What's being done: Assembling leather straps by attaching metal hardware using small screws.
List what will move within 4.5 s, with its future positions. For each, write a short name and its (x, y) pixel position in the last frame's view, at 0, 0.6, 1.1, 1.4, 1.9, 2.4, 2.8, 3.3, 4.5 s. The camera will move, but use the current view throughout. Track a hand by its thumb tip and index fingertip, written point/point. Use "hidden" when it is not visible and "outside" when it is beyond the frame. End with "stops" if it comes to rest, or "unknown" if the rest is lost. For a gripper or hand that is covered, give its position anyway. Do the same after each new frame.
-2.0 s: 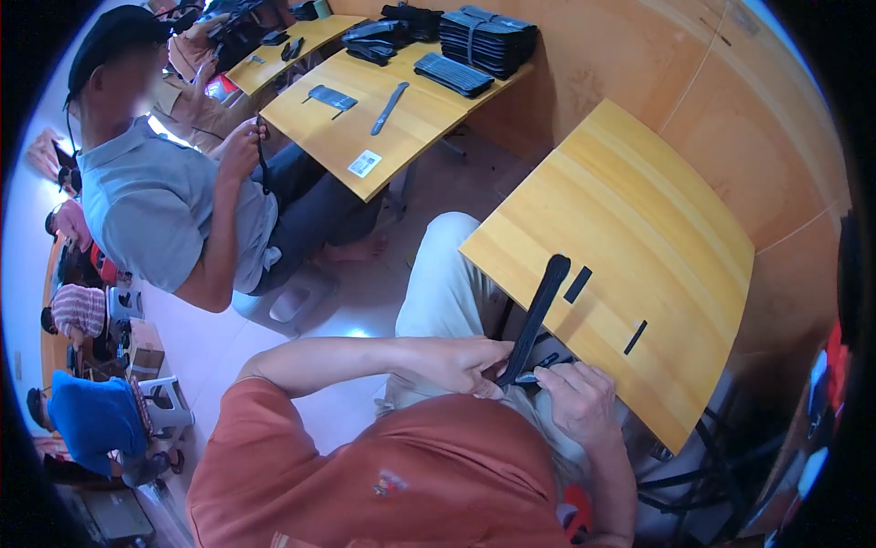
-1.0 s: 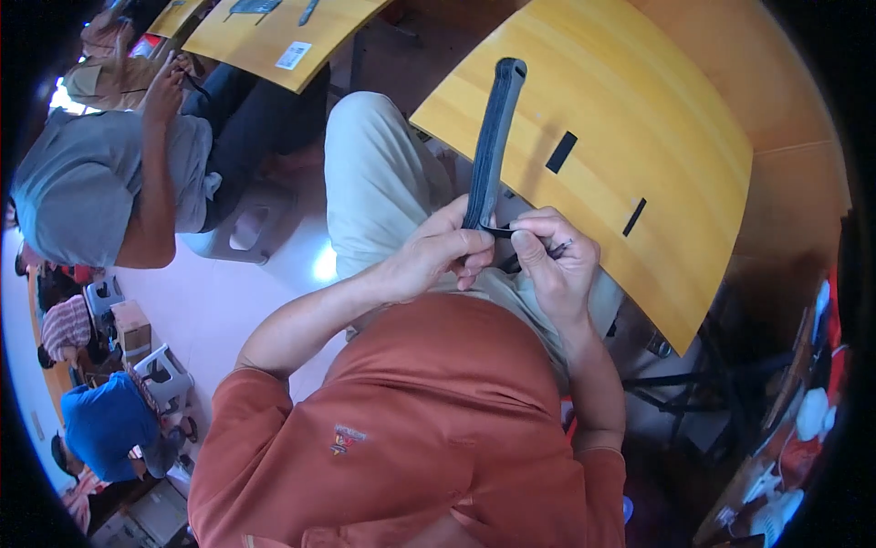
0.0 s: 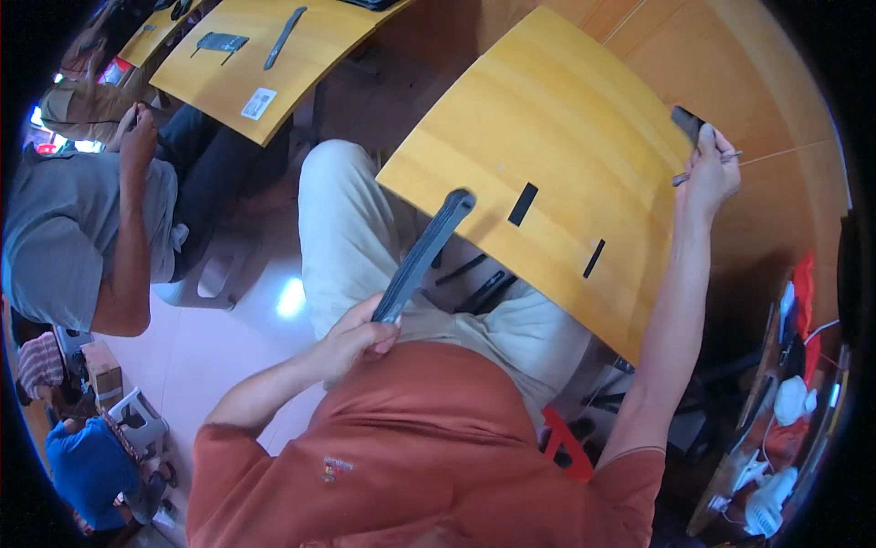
stack of black straps: (420, 258) (382, 229) (399, 224) (402, 228) (392, 234) (378, 236) (385, 196) (388, 215) (375, 228)
black strap with logo: (691, 127) (479, 89) (527, 90) (521, 91) (493, 72) (488, 80) stops
small metal blade tool: (705, 167) (510, 130) (513, 131) (509, 128) (502, 124) (496, 120) (462, 241) (465, 278) (461, 281)
left hand: (391, 329)/(397, 321) (379, 286)/(393, 295) (393, 280)/(404, 285) (402, 288)/(409, 287) (409, 295)/(416, 283) (423, 286)/(426, 273) (436, 251)/(437, 223) (445, 270)/(447, 237) (447, 277)/(445, 245)
right hand: (699, 122)/(696, 126) (523, 118)/(521, 116) (514, 119)/(515, 117) (504, 112)/(513, 107) (479, 91)/(488, 91) (488, 120)/(495, 110) (473, 251)/(464, 230) (473, 287)/(468, 265) (475, 281)/(470, 259)

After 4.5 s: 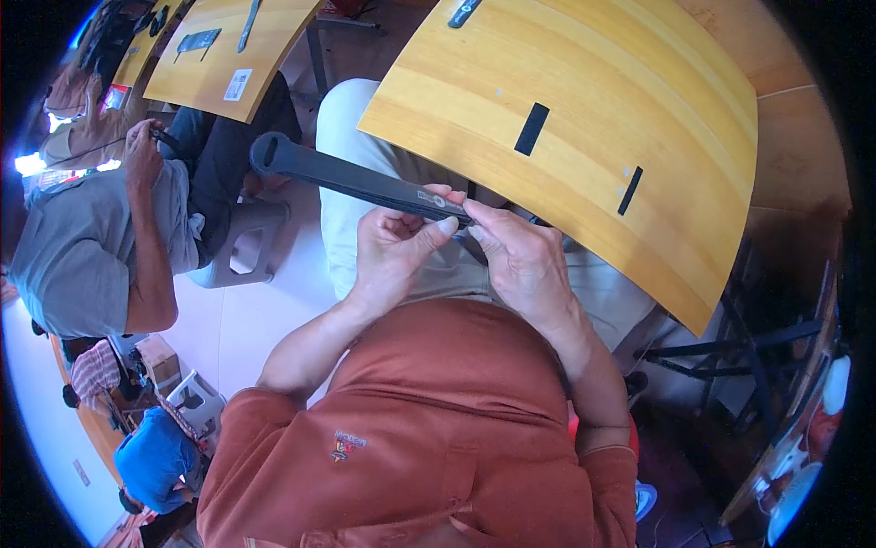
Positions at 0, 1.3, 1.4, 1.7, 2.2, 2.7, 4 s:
stack of black straps: (359, 182) (424, 168) (426, 168) (420, 164) (406, 169) (473, 212) (412, 189)
black strap with logo: hidden hidden hidden hidden hidden (505, 225) (529, 15)
small metal blade tool: (465, 230) (471, 261) (471, 262) (494, 259) (543, 255) (605, 250) hidden
left hand: (449, 226)/(443, 189) (464, 264)/(476, 225) (464, 263)/(475, 226) (466, 261)/(474, 229) (469, 274)/(474, 255) (441, 296)/(448, 295) (391, 251)/(408, 270)
right hand: (483, 229)/(473, 203) (483, 268)/(470, 249) (482, 267)/(471, 248) (478, 263)/(472, 248) (480, 267)/(477, 260) (563, 211)/(551, 206) (530, 53)/(532, 46)

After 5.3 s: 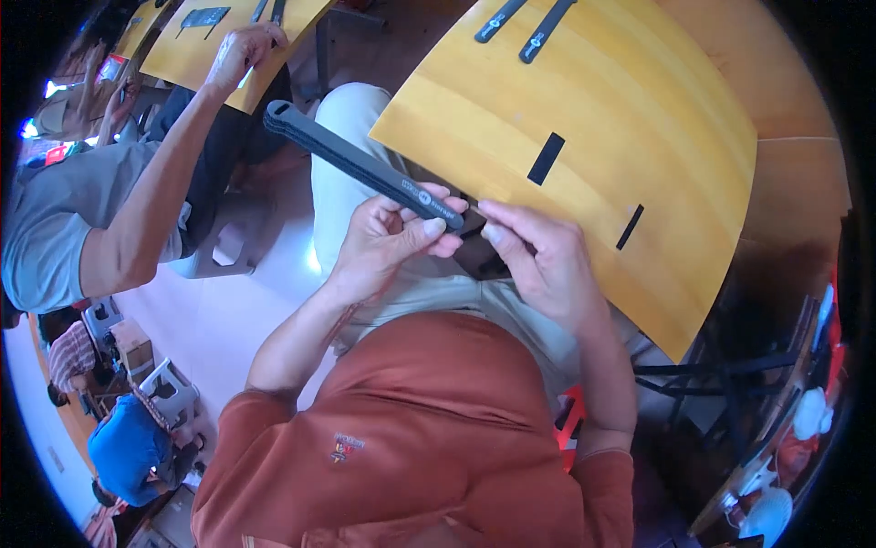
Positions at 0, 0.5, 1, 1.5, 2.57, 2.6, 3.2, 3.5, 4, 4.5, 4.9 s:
stack of black straps: (365, 167) (367, 179) (362, 178) (344, 204) (350, 211) (351, 208) (368, 197) (382, 193) (405, 194) (400, 185) (428, 206)
small metal blade tool: (476, 214) (472, 245) (468, 241) (460, 228) (463, 232) (464, 232) (464, 251) (464, 261) (472, 270) (479, 280) (519, 263)
left hand: (436, 224)/(444, 194) (442, 234)/(450, 198) (440, 232)/(445, 197) (440, 233)/(437, 201) (439, 240)/(438, 212) (438, 241)/(439, 214) (439, 254)/(445, 228) (444, 285)/(452, 257) (446, 290)/(455, 261) (454, 283)/(461, 251) (459, 316)/(471, 294)
right hand: (501, 228)/(489, 205) (482, 259)/(479, 236) (479, 258)/(473, 235) (476, 252)/(472, 229) (475, 257)/(471, 234) (475, 257)/(471, 235) (478, 269)/(457, 241) (492, 280)/(461, 264) (474, 291)/(457, 280) (463, 273)/(468, 268) (487, 251)/(497, 248)

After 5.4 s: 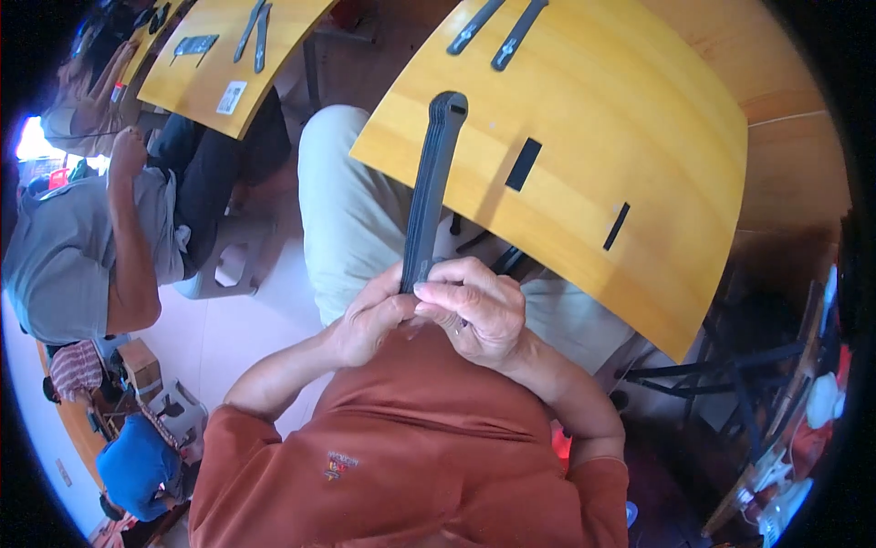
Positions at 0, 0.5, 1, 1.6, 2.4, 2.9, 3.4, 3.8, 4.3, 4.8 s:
stack of black straps: (430, 195) (442, 216) (357, 214) (362, 212) (367, 227) (361, 195) (341, 201) stops
black strap with logo: (439, 199) (455, 255) (691, 64) (587, 56) (559, 43) (551, 51) stops
small metal blade tool: hidden hidden hidden hidden hidden (488, 169) (436, 259) stops
left hand: (414, 304)/(437, 290) (404, 319)/(415, 316) (359, 297)/(366, 302) (347, 272)/(385, 284) (397, 293)/(414, 271) (412, 250)/(422, 223) (405, 245)/(411, 212) (404, 246)/(406, 212) stops
right hand: (419, 308)/(423, 288) (522, 199)/(515, 200) (715, 70)/(717, 74) (561, 95)/(572, 89) (545, 70)/(548, 72) (500, 184)/(498, 164) (449, 275)/(441, 249) stops

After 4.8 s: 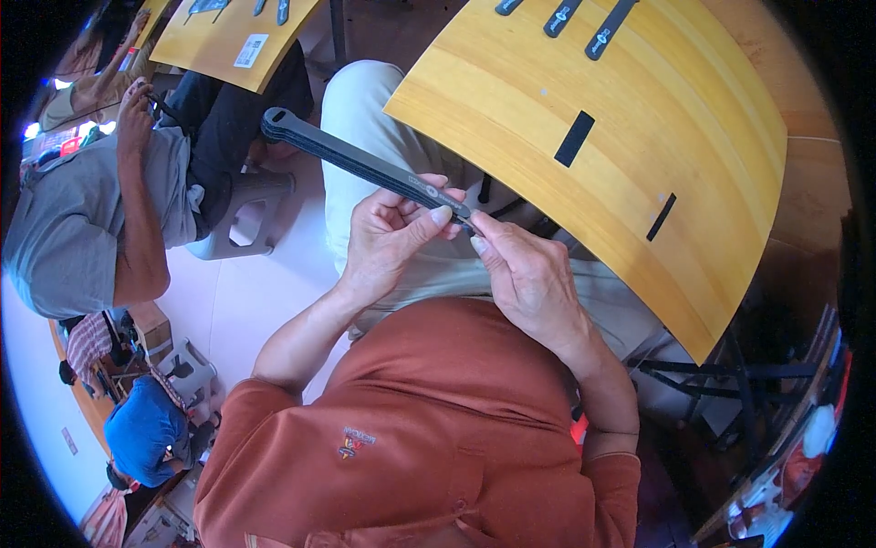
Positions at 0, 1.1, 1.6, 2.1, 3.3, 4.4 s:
stack of black straps: (367, 166) (350, 213) (369, 182) (376, 170) (374, 192) (436, 208)
left hand: (439, 212)/(441, 179) (444, 227)/(442, 198) (431, 224)/(445, 203) (441, 225)/(443, 196) (456, 249)/(457, 224) (437, 308)/(453, 284)
right hand: (481, 246)/(478, 219) (483, 242)/(478, 218) (479, 246)/(471, 216) (478, 247)/(459, 213) (500, 270)/(479, 234) (487, 310)/(466, 288)

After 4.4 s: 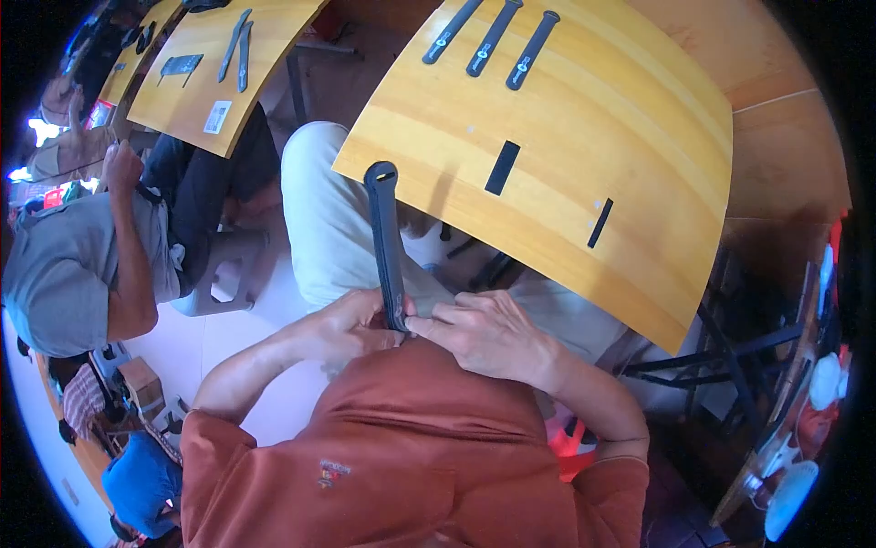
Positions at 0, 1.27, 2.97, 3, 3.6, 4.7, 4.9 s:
stack of black straps: (387, 251) (424, 267) (359, 215) (358, 209) (348, 203) (325, 219) (319, 237)
black strap with logo: (394, 253) (590, 156) (574, 60) stops
left hand: (399, 340)/(411, 317) (382, 321)/(387, 327) (394, 291)/(405, 264) (398, 283)/(408, 253) (404, 254)/(406, 216) (406, 253)/(395, 221) (408, 261)/(395, 228)
right hand: (444, 336)/(421, 319) (672, 128)/(659, 138) (544, 121)/(551, 105) (538, 133)/(544, 115) (446, 282)/(440, 265) (436, 277)/(436, 260) (437, 275)/(437, 256)

